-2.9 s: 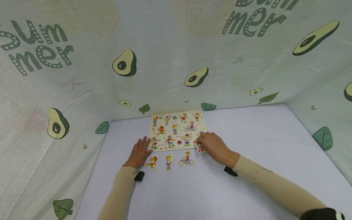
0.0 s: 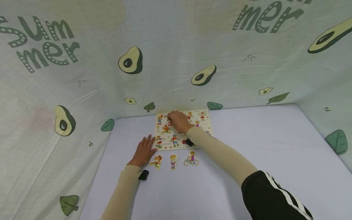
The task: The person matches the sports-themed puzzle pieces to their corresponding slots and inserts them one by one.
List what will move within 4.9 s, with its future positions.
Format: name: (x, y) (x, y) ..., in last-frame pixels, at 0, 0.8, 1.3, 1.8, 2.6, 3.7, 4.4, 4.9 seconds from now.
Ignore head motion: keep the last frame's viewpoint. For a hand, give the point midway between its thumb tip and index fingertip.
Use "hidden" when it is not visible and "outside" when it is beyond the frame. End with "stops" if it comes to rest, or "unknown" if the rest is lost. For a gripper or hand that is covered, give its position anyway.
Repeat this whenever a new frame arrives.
standing child puzzle piece: (169, 122) (164, 120) (160, 120) stops
right hand: (169, 122) (164, 121) (161, 120) (159, 119) (160, 119) (176, 130) (190, 146) (194, 160)

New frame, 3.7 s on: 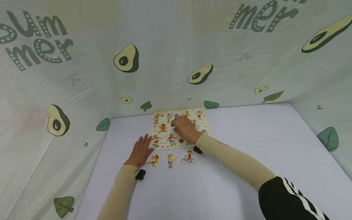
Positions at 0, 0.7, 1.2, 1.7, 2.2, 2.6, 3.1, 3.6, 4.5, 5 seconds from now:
cyclist puzzle piece: (188, 158) (188, 158) (188, 158) (188, 158) (188, 158) (191, 149) (196, 131) (194, 126) stops
right hand: (173, 129) (187, 145) (191, 159) (189, 163) (188, 160) (192, 151) (198, 134) (196, 128) (193, 126) (192, 126)

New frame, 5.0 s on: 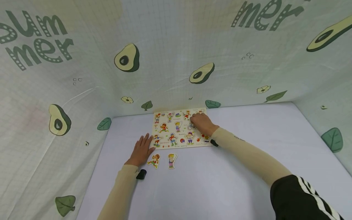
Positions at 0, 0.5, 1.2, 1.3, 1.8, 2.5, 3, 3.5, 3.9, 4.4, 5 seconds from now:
golfer puzzle piece: (172, 161) (172, 161) (172, 161) (172, 161) (172, 161) (171, 162) (174, 155) (178, 140) (179, 132) (179, 127) (178, 126)
right hand: (193, 126) (193, 126) (186, 139) (184, 144) (173, 161) (171, 160) (174, 154) (178, 141) (178, 134) (178, 127) (178, 126)

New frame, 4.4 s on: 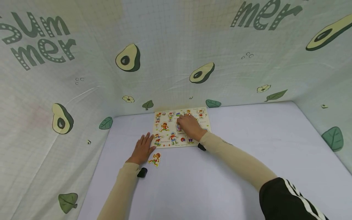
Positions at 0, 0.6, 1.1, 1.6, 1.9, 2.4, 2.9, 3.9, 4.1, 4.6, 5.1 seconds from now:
right hand: (179, 126) (178, 126) (178, 127) (178, 126) (178, 126) (178, 127) (178, 129) (179, 142) (176, 148) (165, 156) (158, 160)

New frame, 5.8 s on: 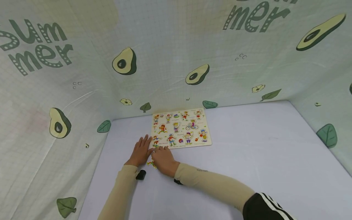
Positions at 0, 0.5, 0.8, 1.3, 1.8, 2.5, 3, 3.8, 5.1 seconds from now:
running child puzzle piece: (153, 163) (154, 162) (157, 154) (163, 142) (164, 134) (163, 130) stops
right hand: (153, 161) (154, 158) (159, 153) (164, 142) (164, 134) (163, 129) stops

